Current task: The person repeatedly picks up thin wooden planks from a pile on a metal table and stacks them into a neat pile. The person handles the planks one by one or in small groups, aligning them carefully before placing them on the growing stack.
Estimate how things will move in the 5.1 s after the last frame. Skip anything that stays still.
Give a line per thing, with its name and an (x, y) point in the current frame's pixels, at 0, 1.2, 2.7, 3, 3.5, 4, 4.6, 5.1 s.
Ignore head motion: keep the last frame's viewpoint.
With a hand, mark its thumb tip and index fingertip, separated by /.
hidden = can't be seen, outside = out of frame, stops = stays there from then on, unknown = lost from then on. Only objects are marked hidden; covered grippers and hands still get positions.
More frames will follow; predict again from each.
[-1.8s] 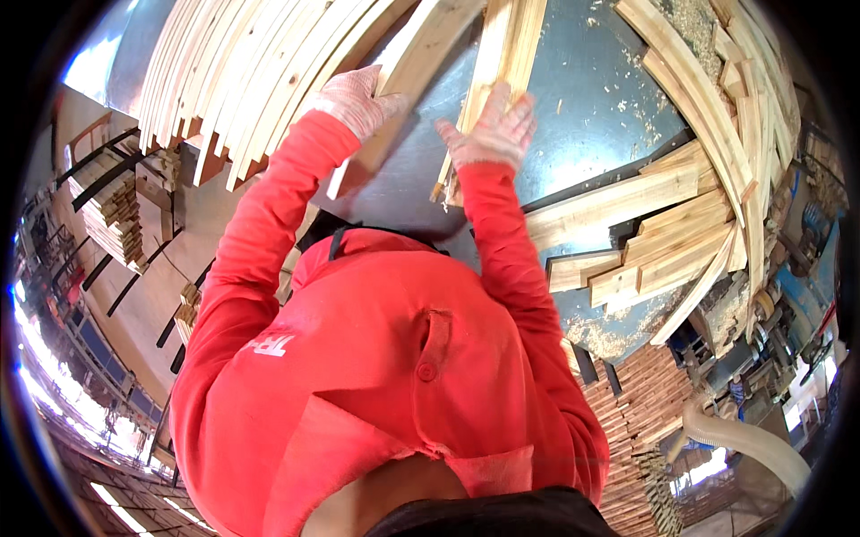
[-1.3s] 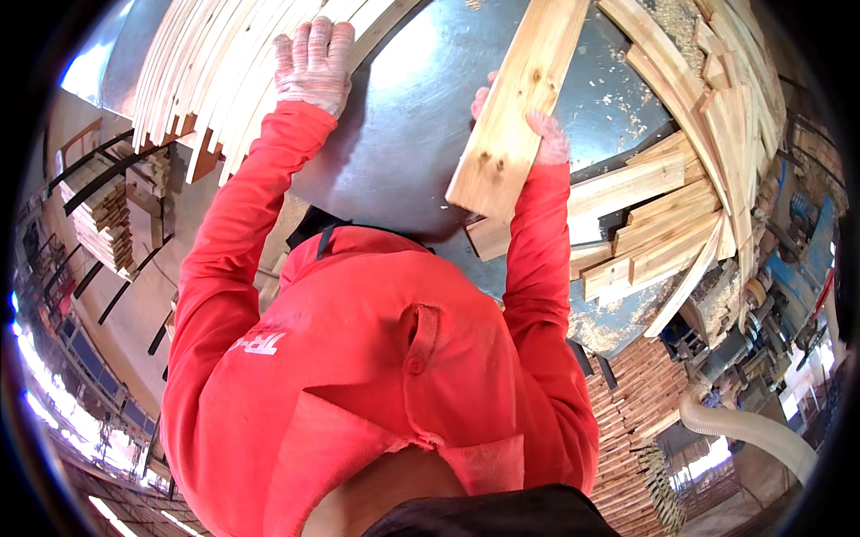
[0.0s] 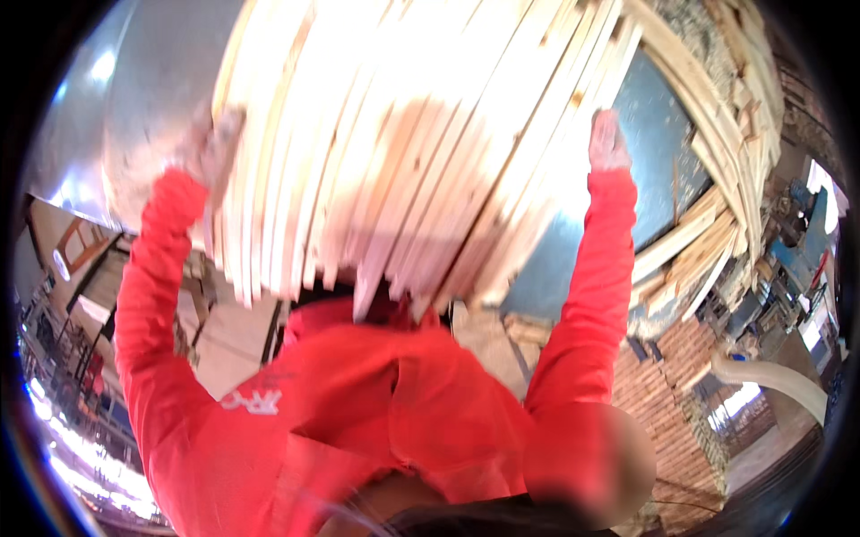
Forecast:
large stack of wooden planks: (417, 148) hidden (245, 140) (254, 119) (135, 174) (65, 140) (96, 120) (96, 120)
tan wooden plank: hidden hidden hidden hidden hidden hidden (492, 55) (484, 146)
long wide wooden plank: hidden hidden hidden hidden hidden hidden (712, 107) (694, 92)

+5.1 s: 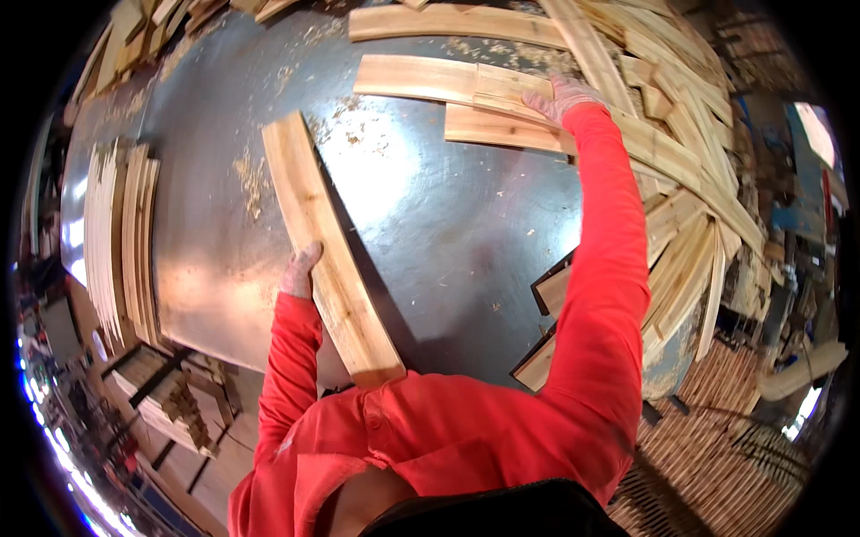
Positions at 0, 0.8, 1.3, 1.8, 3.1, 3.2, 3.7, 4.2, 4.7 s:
tan wooden plank: (329, 255) (309, 241) (305, 237) (291, 241) (345, 239) (331, 223) (309, 278) (313, 243) (318, 259)
long wide wooden plank: (537, 97) (474, 163) (375, 162) (314, 198) (286, 184) (298, 229) (263, 267) (276, 246) (281, 249)
light wooden plank: hidden (358, 173) (358, 173) (358, 173) (358, 173) (358, 173) (273, 226) (316, 239) (295, 249)
light wooden plank: (517, 130) (517, 130) (517, 130) (517, 130) (517, 130) (517, 130) (517, 130) (383, 150) hidden
light wooden plank: hidden hidden hidden hidden (407, 123) (407, 123) (407, 123) (407, 123) (380, 120)
left hand: (315, 246)/(326, 242) (307, 233)/(307, 229) (304, 236)/(297, 232) (294, 149)/(303, 148) (312, 240)/(309, 218) (316, 241)/(318, 224) (286, 276)/(291, 264) (325, 235)/(319, 235) (315, 245)/(309, 240)
right hand: (519, 97)/(553, 68) (485, 277)/(549, 238) (402, 249)/(416, 234) (378, 301)/(378, 288) (279, 186)/(319, 146) (309, 198)/(336, 143) (373, 285)/(380, 219) (440, 226)/(452, 157) (383, 183)/(394, 120)

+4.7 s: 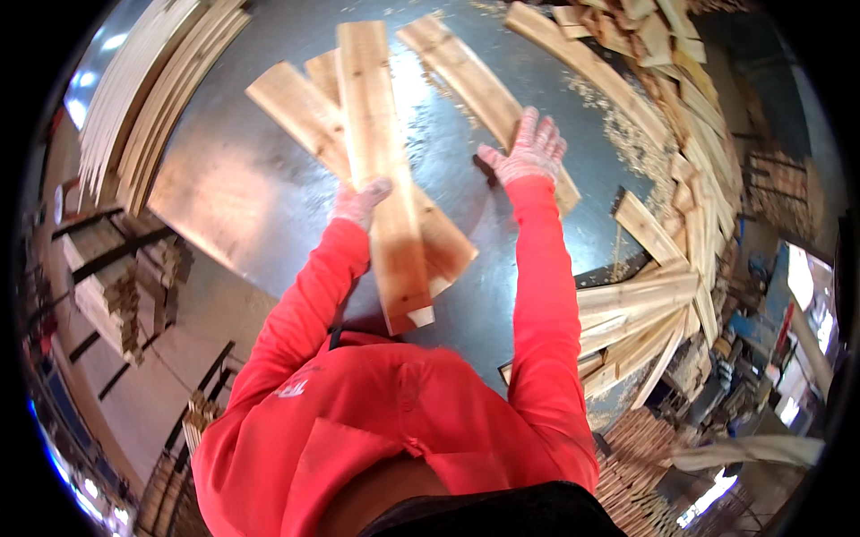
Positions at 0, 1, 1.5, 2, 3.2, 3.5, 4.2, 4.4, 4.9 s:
light wooden plank: (382, 175) (391, 126) hidden hidden hidden hidden hidden hidden hidden
light wooden plank: (490, 105) (368, 177) hidden hidden hidden hidden hidden hidden hidden
reddish wooden plank: (591, 74) (544, 72) (517, 205) (506, 207) (203, 115) (173, 94) hidden hidden hidden
bundle of wooden planks: hidden hidden (321, 156) (331, 163) (221, 118) (193, 94) (168, 102) (168, 102) hidden
small bunch of wooden planks: hidden hidden hidden hidden (167, 85) (113, 116) hidden hidden hidden
thin wooden plank: hidden hidden hidden hidden hidden hidden (84, 267) (82, 321) hidden
left hand: (384, 180)/(372, 173) (371, 187)/(365, 169) (301, 199)/(264, 142) (306, 244)/(267, 202) (153, 150)/(145, 120) (127, 173)/(123, 135) (86, 271)/(82, 268) (89, 315)/(90, 322) (95, 280)/(92, 283)
right hand: (473, 159)/(513, 114) (560, 116)/(574, 92) (500, 198)/(516, 194) (469, 248)/(491, 233) (226, 171)/(250, 158) (187, 152)/(201, 132) (173, 136)/(200, 108) (172, 133)/(196, 124) (230, 271)/(240, 251)

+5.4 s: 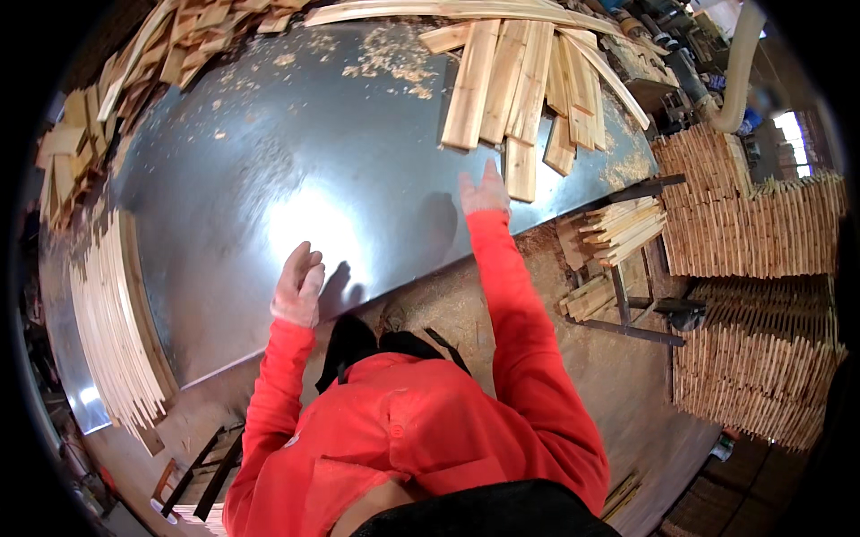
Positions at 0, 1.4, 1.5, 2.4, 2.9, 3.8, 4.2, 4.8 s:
grooved wooden plank: hidden (417, 140) (418, 136) (385, 167) (392, 160) (366, 149) (357, 145) (312, 180)
tan wooden plank: hidden (405, 166) (405, 166) (405, 166) (405, 166) (343, 196) (327, 193) (273, 233)
pale wooden plank: hidden (313, 90) (313, 90) (313, 90) (390, 216) (364, 194) (354, 196) (300, 241)
wide wooden plank: hidden (472, 60) (472, 60) (472, 60) (472, 60) (472, 60) (464, 109) (350, 160)
long wooden plank: hidden hidden hidden hidden hidden outside outside (466, 29)
left hand: (313, 272)/(303, 248) (438, 138)/(431, 147) (441, 134)/(433, 142) (420, 158)/(413, 160) (390, 169)/(397, 154) (374, 142)/(327, 163) (397, 166)/(332, 170) (353, 223)/(299, 206)
right hand: (454, 175)/(485, 159) (470, 41)/(458, 13) (482, 21)/outside (351, 81)/(356, 52) (477, 145)/(440, 112) (386, 141)/(375, 123) (439, 129)/(461, 93) (453, 48)/(491, 66)

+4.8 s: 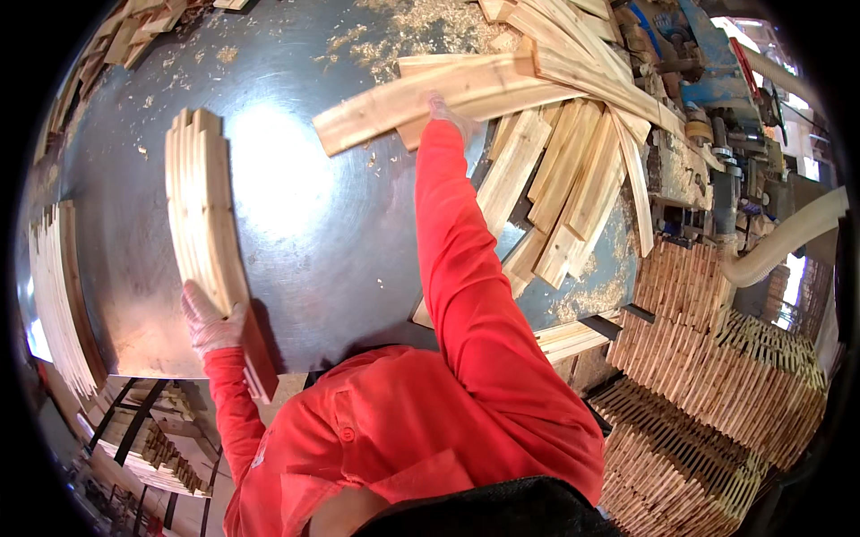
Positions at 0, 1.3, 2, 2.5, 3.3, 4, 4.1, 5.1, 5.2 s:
grooved wooden plank: (204, 248) (184, 266) hidden hidden hidden hidden hidden hidden hidden
tan wooden plank: (188, 248) (178, 276) hidden hidden hidden hidden hidden hidden hidden
long wooden plank: (430, 97) (218, 242) (232, 256) (232, 256) hidden hidden hidden hidden hidden
narrow wooden plank: hidden (346, 40) (313, 156) (254, 216) (242, 263) hidden hidden hidden hidden
pale wooden plank: hidden hidden hidden (496, 163) (287, 231) (267, 256) (267, 256) (267, 256) hidden
knotty wooden plank: hidden hidden hidden (413, 238) (413, 238) (413, 238) (413, 238) (322, 219) (270, 241)
thin wooden plank: hidden hidden hidden hidden (375, 118) (512, 78) (506, 82) (573, 107) (575, 114)
left hand: (236, 304)/(186, 283) (243, 342)/(203, 340) (294, 204)/(302, 197) (285, 297)/(253, 285) (307, 305)/(289, 306) (383, 267)/(356, 235) (421, 251)/(396, 215) (346, 294)/(318, 280) (296, 331)/(253, 324)
right hand: (426, 97)/(470, 130) (442, 107)/(431, 46) (331, 207)/(355, 162) (469, 161)/(519, 139) (411, 148)/(406, 100) (507, 107)/(501, 53) (509, 110)/(500, 56) (439, 139)/(440, 67) (519, 148)/(509, 86)

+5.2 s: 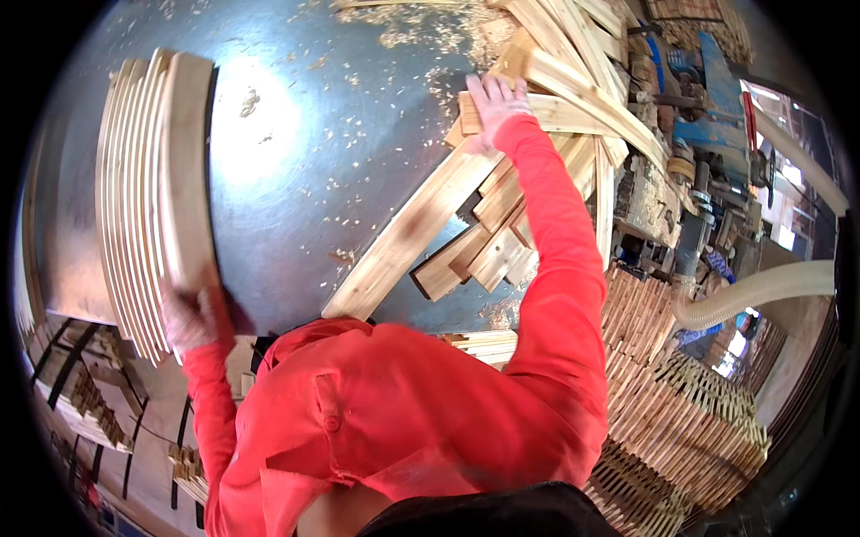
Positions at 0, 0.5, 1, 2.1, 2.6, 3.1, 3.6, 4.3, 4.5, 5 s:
thin wooden plank: (537, 114) (422, 124) (326, 142) (367, 140) (201, 172) hidden hidden hidden hidden hidden
light wooden plank: hidden (611, 107) (480, 44) (334, 123) (220, 165) (216, 205) hidden hidden hidden hidden
pair of wooden planks: hidden hidden hidden (615, 110) (495, 45) (352, 146) (244, 205) (226, 166) stops
pale wooden plank: hidden hidden hidden hidden hidden hidden hidden (398, 53) (400, 36) (303, 79)
left hand: (204, 292)/(165, 279) (361, 183)/(371, 114) (293, 180)/(286, 175) (314, 164)/(297, 143) (228, 240)/(177, 226) (338, 190)/(315, 174) (250, 239)/(213, 222) (351, 174)/(334, 159) (369, 115)/(320, 99) (286, 126)/(274, 91)
right hand: (469, 140)/(475, 73) (413, 7)/outside (439, 66)/(464, 17) (496, 81)/(531, 37) (552, 92)/(555, 42) (370, 99)/(359, 96) (359, 257)/(326, 198) (402, 112)/(456, 58) (374, 112)/(428, 74) (561, 110)/(561, 55)

